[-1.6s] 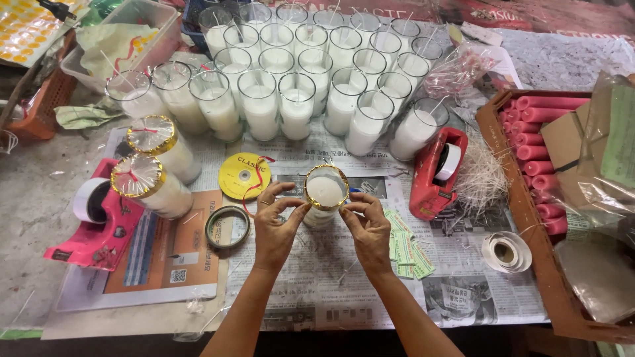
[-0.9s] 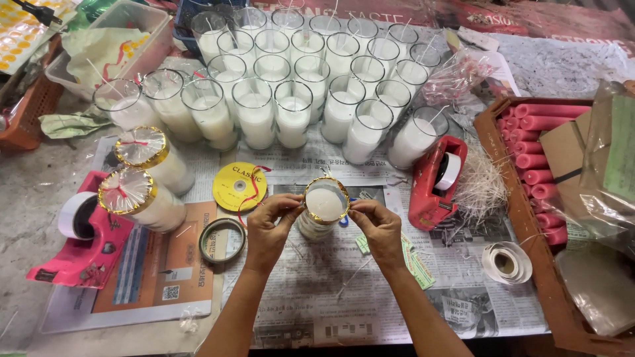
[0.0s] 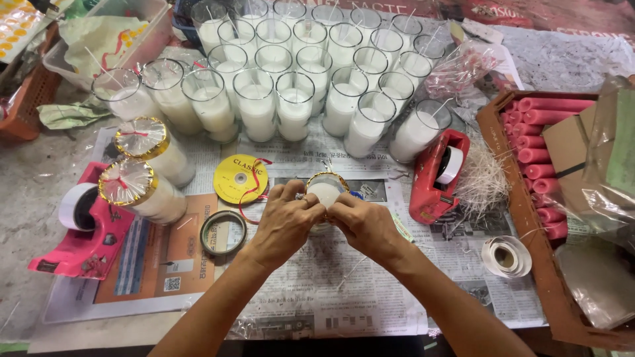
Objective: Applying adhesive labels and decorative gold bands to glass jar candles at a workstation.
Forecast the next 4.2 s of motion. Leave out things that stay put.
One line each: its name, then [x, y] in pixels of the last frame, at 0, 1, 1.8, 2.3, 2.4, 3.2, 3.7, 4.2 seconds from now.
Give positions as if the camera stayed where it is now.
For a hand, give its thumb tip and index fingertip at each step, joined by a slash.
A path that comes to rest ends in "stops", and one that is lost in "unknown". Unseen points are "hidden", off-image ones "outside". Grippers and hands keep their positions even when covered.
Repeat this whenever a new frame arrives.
clear cellophane sheet: [598, 283] [598, 283] [616, 288] [586, 282] [587, 279] [567, 243] [431, 285] [384, 288]
left hand: [322, 212]/[319, 215] [337, 227]/[309, 180] [313, 254]/[286, 217] [290, 257]/[271, 226] [291, 258]/[275, 230] [429, 291]/[429, 259] [403, 252]/[412, 231] [383, 253]/[363, 220]
right hand: [331, 217]/[332, 216] [334, 220]/[334, 209] [568, 249]/[555, 245] [605, 263]/[586, 265] [598, 260]/[584, 257] [534, 263]/[531, 264] [440, 273]/[432, 281] [401, 257]/[397, 254]

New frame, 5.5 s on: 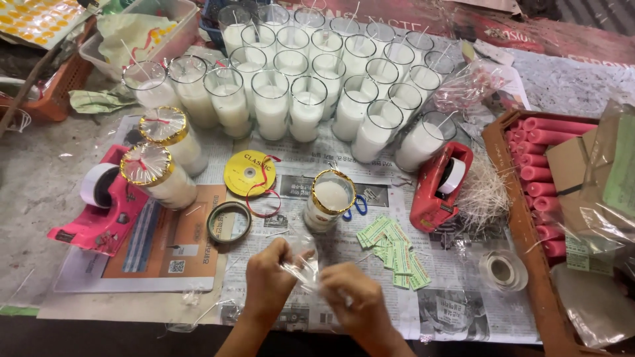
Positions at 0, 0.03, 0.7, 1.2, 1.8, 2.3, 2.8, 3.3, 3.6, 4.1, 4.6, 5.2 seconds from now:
glass jar candle with gold band: [328, 201] [328, 201] [328, 201] [328, 201] [328, 195] [356, 198] [342, 220] [330, 208] [314, 208] stops
clear cellophane sheet: [304, 266] [302, 271] [332, 271] [302, 262] [281, 224] [300, 238] [315, 242] [315, 231] [319, 227] [323, 221] [314, 188] [309, 180]
left hand: [311, 254]/[284, 268] [300, 251]/[285, 263] [337, 311]/[327, 301] [278, 251]/[284, 238] [257, 234]/[268, 217] [269, 249]/[280, 220] [317, 236]/[317, 211] [313, 220]/[310, 189] [306, 231]/[298, 217] [300, 213]/[291, 195] [283, 185]/[276, 171] [281, 173]/[289, 159]
right hand: [319, 289]/[321, 291] [313, 299]/[317, 301] [337, 246]/[335, 247] [305, 285]/[317, 277] [327, 200]/[339, 161] [364, 205]/[395, 170] [350, 237]/[389, 205] [310, 220]/[337, 170] [360, 184]/[352, 178] [348, 198]/[348, 195] [347, 184]/[346, 180] [343, 170]/[346, 174]

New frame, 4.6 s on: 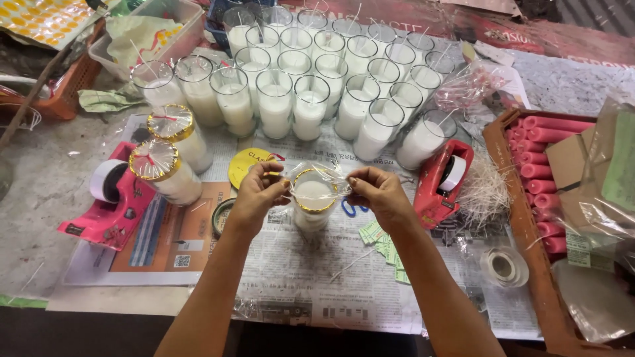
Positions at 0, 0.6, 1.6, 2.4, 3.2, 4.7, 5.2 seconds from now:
glass jar candle with gold band: [315, 198] [315, 198] [318, 211] [320, 202] [320, 227] stops
clear cellophane sheet: [317, 185] [313, 177] [331, 207] [310, 198] [303, 226] [313, 223] [316, 221]
left hand: [287, 183]/[281, 169] [285, 171]/[293, 157] [341, 161]/[329, 170] [259, 145]/[268, 163] [234, 201]/[235, 215] [294, 230]/[292, 223] [296, 222]/[289, 228]
right hand: [350, 181]/[348, 178] [346, 168]/[348, 171] [385, 216]/[379, 210] [378, 211]/[377, 209] [379, 218]/[383, 222] [346, 231]/[349, 220] [351, 224]/[351, 225]

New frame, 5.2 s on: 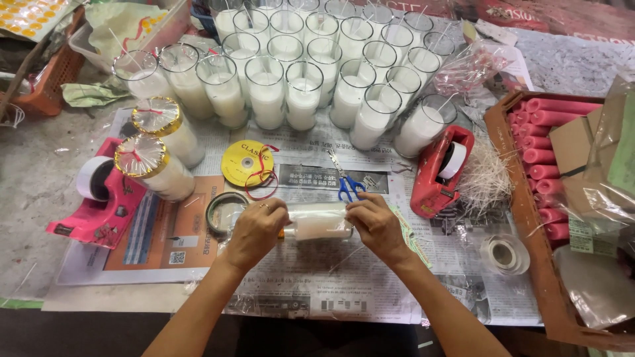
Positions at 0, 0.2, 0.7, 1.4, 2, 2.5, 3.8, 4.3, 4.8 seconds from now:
short strip of clear tape: hidden hidden hidden hidden hidden [454, 191] [357, 193] [342, 193] hidden
left hand: [290, 216]/[284, 222] [295, 204]/[289, 211] [300, 216]/[291, 218] [297, 211]/[286, 215] [291, 215]/[303, 209] [297, 238]/[298, 207] stops
right hand: [347, 216]/[347, 218] [352, 205]/[352, 205] [351, 219]/[354, 211] [356, 210]/[361, 212] [383, 196]/[383, 199] [459, 196]/[461, 196] [360, 205]/[358, 196] [340, 195]/[342, 182] [412, 167]/[415, 163]

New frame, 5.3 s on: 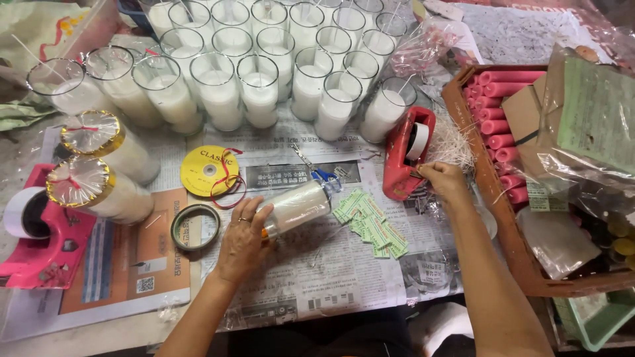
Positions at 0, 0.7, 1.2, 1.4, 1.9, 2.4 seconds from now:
glass jar candle with gold band: [294, 208] [294, 208] [281, 213] [283, 212] [284, 213] [291, 209]
clear cellophane sheet: [293, 206] [293, 206] [279, 212] [279, 212] [282, 212] [290, 207]
short strip of clear tape: [417, 167] [393, 201] [287, 208] [270, 209] [267, 198] hidden
left hand: [270, 238]/[270, 207] [271, 238]/[269, 206] [268, 243]/[259, 209] [270, 243]/[256, 206] [268, 245]/[247, 202] [272, 239]/[258, 203]
right hand: [420, 170]/[420, 170] [392, 194]/[395, 195] [291, 219]/[287, 212] [271, 217]/[272, 208] [264, 194]/[267, 192] [335, 274]/[327, 269]

